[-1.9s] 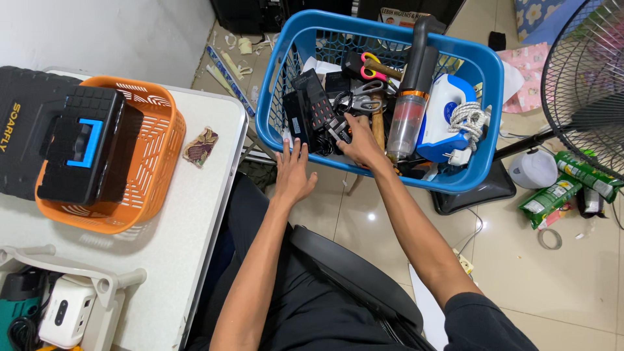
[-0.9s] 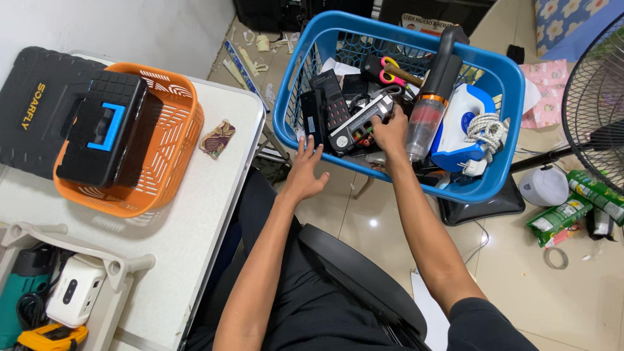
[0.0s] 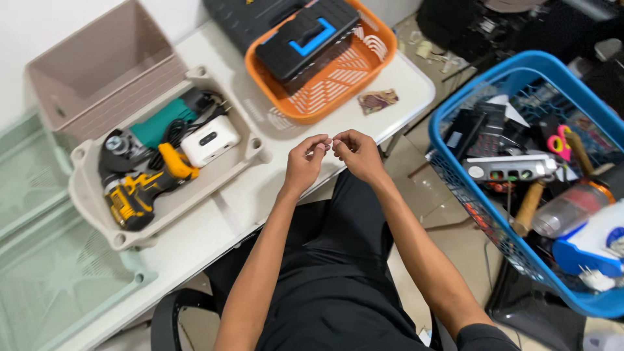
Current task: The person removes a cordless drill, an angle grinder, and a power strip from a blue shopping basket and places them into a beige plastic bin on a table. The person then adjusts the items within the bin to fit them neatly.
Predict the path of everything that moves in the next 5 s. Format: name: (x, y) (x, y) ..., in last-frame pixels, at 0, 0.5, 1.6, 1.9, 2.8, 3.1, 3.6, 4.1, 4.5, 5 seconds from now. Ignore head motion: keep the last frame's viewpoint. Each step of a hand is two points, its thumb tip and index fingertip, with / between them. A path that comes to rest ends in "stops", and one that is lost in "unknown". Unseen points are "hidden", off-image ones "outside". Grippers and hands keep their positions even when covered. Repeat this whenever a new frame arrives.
beige plastic bin: (168, 156) (168, 156) (198, 137) (199, 134) (203, 133) (207, 129) (214, 125) (216, 104) (218, 95) (181, 113)
green perforated tray: (60, 288) (60, 288) (60, 288) (60, 288) (20, 290) (16, 295) (12, 299) (6, 303) (15, 292) outside
left hand: (321, 145)/(326, 136) (203, 189)/(205, 177) (88, 313)/(59, 337) (101, 295)/(73, 301) (115, 270)/(112, 268) (118, 267)/(118, 265) (128, 261)/(126, 259) (136, 256)/(132, 250) (139, 249)/(138, 243) (48, 269)/(60, 244)
right hand: (336, 142)/(335, 141) (224, 192)/(221, 191) (176, 204)/(179, 205) (182, 200)/(186, 201) (185, 197)/(184, 194) (191, 192)/(189, 192) (198, 189)/(193, 190) (201, 178)/(190, 180) (200, 167)/(187, 172) (161, 178)/(152, 181)

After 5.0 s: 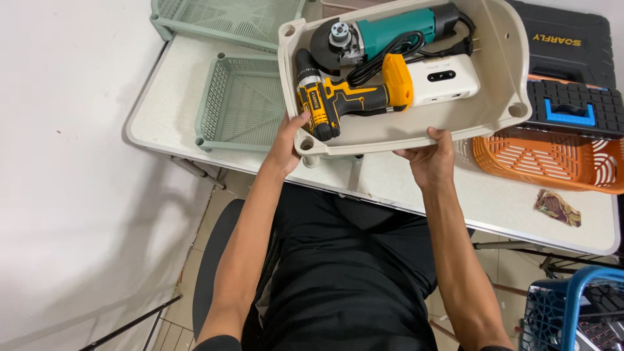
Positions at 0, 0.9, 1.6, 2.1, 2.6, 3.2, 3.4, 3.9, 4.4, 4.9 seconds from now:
beige plastic bin: (402, 76) (228, 64) (231, 80) (261, 85) (261, 96) (192, 115) (184, 116) (203, 109) (211, 111) (225, 100)
green perforated tray: (268, 105) (268, 105) (324, 119) (380, 121) (394, 122) stops
left hand: (306, 112)/(311, 99) (203, 153)/(194, 137) (200, 161)/(189, 145) (222, 164)/(212, 144) (208, 173)/(200, 147) (127, 187)/(123, 190) (114, 185)/(110, 189) (119, 153)/(132, 142) (98, 126)/(133, 123) (115, 111)/(129, 111)
right hand: (434, 128)/(411, 120) (307, 69)/(294, 81) (331, 168)/(332, 156) (388, 177)/(391, 166) (386, 54)/(370, 60) (288, 101)/(292, 80) (279, 103)/(285, 84) (291, 116)/(301, 100) (297, 126)/(309, 114) (291, 133)/(306, 123)

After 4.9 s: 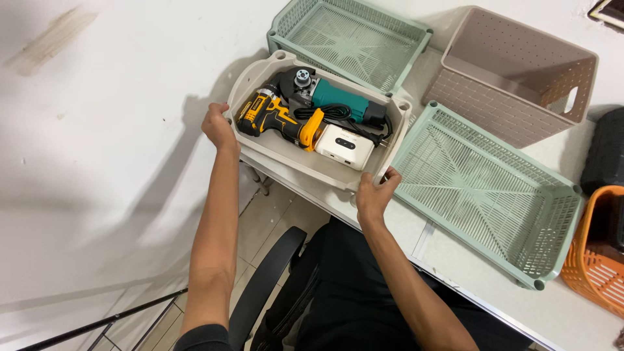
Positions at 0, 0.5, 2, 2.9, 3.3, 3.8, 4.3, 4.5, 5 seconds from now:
beige plastic bin: (317, 125) (314, 127) (311, 123) (308, 113) (307, 112) (309, 114) (301, 106) (295, 106) (293, 100)
green perforated tray: (349, 45) (349, 45) (349, 45) (349, 45) (349, 45) (349, 45) (349, 45) (349, 45) (353, 28)
left hand: (219, 106)/(229, 109) (273, 150)/(251, 141) (306, 168)/(277, 155) (302, 161)/(276, 144) (300, 158)/(274, 143) (338, 141)/(337, 119) (390, 108)/(390, 91) (381, 102)/(380, 86) (378, 101)/(380, 85)
right hand: (367, 173)/(384, 167) (355, 181)/(375, 175) (344, 178)/(370, 164) (340, 170)/(366, 153) (339, 168)/(365, 153) (372, 145)/(400, 128) (411, 106)/(417, 98) (400, 95)/(410, 88) (390, 86)/(400, 91)

